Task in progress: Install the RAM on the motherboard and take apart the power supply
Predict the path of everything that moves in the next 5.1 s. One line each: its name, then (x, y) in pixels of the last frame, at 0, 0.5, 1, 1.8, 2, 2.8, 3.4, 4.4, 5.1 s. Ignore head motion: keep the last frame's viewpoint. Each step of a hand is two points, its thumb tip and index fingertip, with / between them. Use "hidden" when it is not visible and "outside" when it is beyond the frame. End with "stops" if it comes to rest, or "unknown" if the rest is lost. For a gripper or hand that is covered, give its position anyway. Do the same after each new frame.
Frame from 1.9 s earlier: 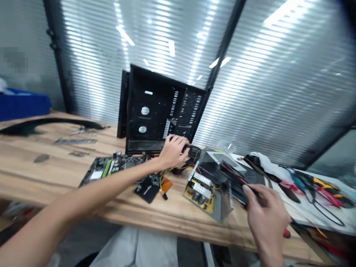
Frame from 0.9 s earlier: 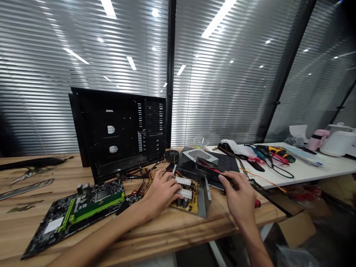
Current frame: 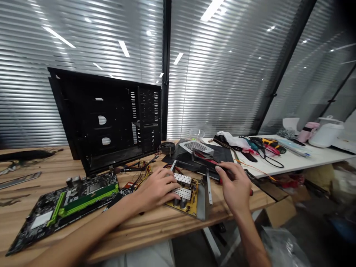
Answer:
open power supply with yellow circuit board: (186, 193) (190, 200) (190, 198) (185, 202) (179, 202) (171, 199) (165, 200) (165, 204) (162, 203)
black fan with red blades: (206, 160) (199, 171) (201, 171) (201, 171) (201, 171) (201, 171) (221, 172) (228, 188) (230, 172)
red-handled screwdriver: (251, 192) (251, 192) (229, 184) (239, 175) (227, 173) (225, 174) (233, 180) (262, 201) (262, 182)
left hand: (180, 198)/(181, 188) (184, 204)/(184, 193) (182, 204)/(183, 193) (177, 200)/(174, 196) (171, 193)/(168, 192) (169, 170)/(168, 165) (170, 174)/(172, 171) (169, 176)/(174, 174) (169, 175)/(171, 173)
right hand: (219, 167)/(218, 166) (215, 169)/(215, 169) (228, 185)/(235, 181) (243, 166)/(254, 170) (226, 170)/(235, 170) (223, 178)/(222, 174) (225, 181)/(225, 176) (251, 189)/(259, 189) (241, 179)/(247, 179)

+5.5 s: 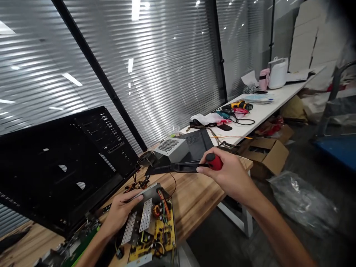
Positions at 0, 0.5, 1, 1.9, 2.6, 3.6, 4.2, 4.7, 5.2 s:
open power supply with yellow circuit board: (150, 227) (150, 233) (142, 242) (145, 240) (150, 231) stops
black fan with red blades: (185, 167) (180, 182) (190, 185) (187, 199) (206, 186) (203, 157) (207, 154) (204, 153) (191, 161)
red-handled screwdriver: (214, 162) (193, 180) (180, 212) (190, 188) (217, 176) (225, 160) (235, 174) (234, 168) (207, 170)
left hand: (144, 196)/(147, 193) (146, 197)/(149, 195) (145, 203)/(150, 202) (146, 204)/(151, 203) (145, 199)/(151, 193) stops
right hand: (199, 167)/(203, 164) (192, 184)/(191, 182) (175, 213)/(173, 211) (181, 190)/(183, 188) (206, 182)/(206, 169) (207, 161)/(217, 156) (221, 155)/(233, 151) (212, 156)/(227, 152) (196, 169)/(200, 166)

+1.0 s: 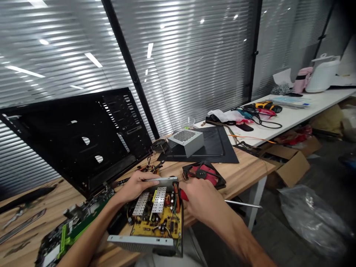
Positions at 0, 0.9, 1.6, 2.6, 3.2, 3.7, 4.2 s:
open power supply with yellow circuit board: (155, 214) (157, 213) (162, 207) stops
black fan with red blades: (204, 175) (199, 187) (219, 180) (220, 151) (227, 148) (225, 146) (209, 153)
red-handled screwdriver: (192, 197) (205, 177) (234, 171) (248, 157) (257, 172) (259, 165) (226, 164)
left hand: (160, 182)/(163, 183) (160, 183)/(164, 184) (160, 179)/(165, 175) stops
right hand: (187, 197)/(184, 194) (195, 177)/(198, 176) (221, 175)/(222, 163) (227, 155)/(237, 152) (246, 151)/(259, 149) (237, 150)/(252, 148) (215, 161)/(218, 159)

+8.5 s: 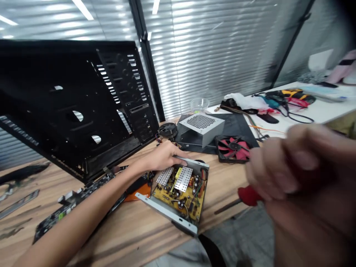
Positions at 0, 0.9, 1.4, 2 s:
open power supply with yellow circuit board: (177, 191) (187, 195) (184, 191) (182, 194)
red-handled screwdriver: hidden (247, 226) (209, 237) (203, 228)
left hand: (189, 165)/(195, 164) (163, 174)/(161, 158) (162, 186)/(172, 168) (162, 184)/(172, 174)

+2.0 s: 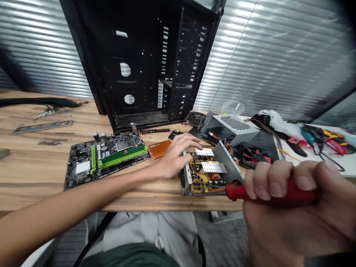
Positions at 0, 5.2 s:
left hand: (192, 156)/(203, 152) (193, 155)/(200, 160)

